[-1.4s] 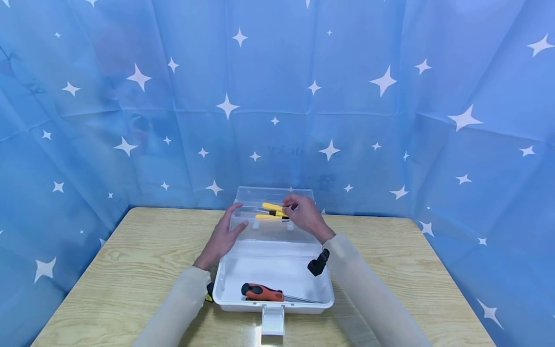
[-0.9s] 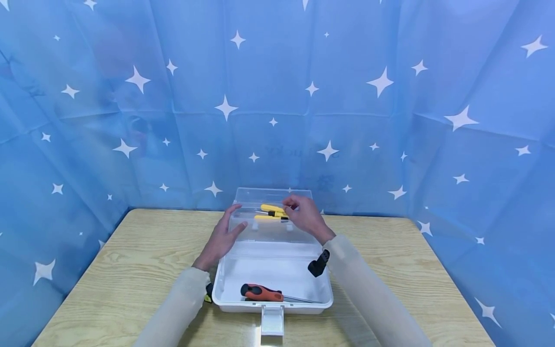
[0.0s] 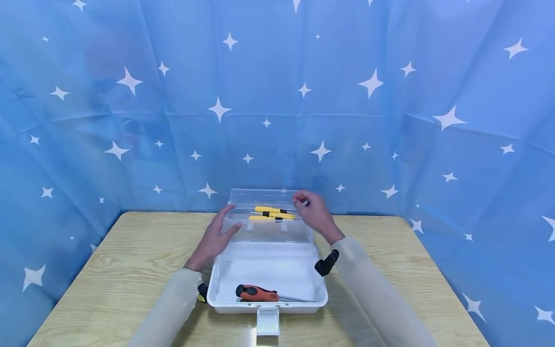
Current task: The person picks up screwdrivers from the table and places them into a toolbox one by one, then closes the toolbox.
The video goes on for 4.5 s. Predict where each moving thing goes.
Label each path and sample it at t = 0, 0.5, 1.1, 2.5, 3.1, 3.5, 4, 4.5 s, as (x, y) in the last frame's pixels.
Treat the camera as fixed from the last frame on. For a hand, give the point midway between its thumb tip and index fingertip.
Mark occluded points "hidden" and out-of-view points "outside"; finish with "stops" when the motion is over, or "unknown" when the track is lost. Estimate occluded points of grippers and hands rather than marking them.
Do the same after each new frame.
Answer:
left hand: (244, 213) (234, 210) (220, 208) (222, 207) (223, 204) (223, 202) (223, 198) (222, 195)
right hand: (299, 201) (317, 198) (324, 206) (319, 208) (318, 206) (321, 204) (323, 200) (325, 196)

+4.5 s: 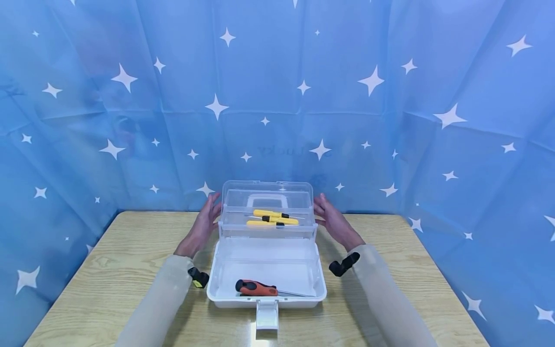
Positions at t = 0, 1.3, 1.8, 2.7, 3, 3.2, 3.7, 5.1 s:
white toolbox with clear lid: (267, 251) (269, 240) (270, 237) (270, 240) (270, 240) (270, 241) (271, 243) (270, 248)
left hand: (220, 194) (219, 186) (217, 187) (219, 197) (221, 198) (220, 199) (221, 202) (215, 218)
right hand: (324, 196) (330, 186) (335, 187) (336, 193) (335, 196) (334, 196) (336, 197) (335, 218)

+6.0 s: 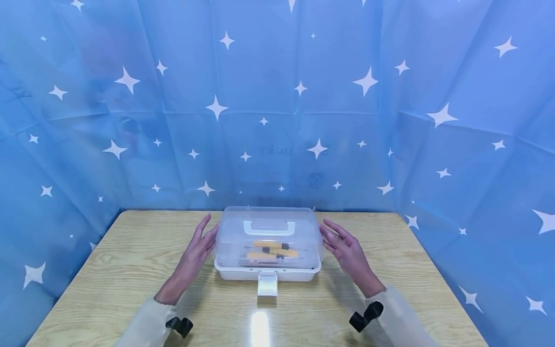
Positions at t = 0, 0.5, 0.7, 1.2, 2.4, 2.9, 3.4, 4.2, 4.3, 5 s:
left hand: (215, 224) (214, 226) (214, 227) (213, 228) (241, 223) (263, 222) (266, 225) unknown
right hand: (334, 227) (335, 230) (335, 231) (335, 233) (305, 235) (276, 252) (270, 264) (271, 273) (270, 272) (270, 262)

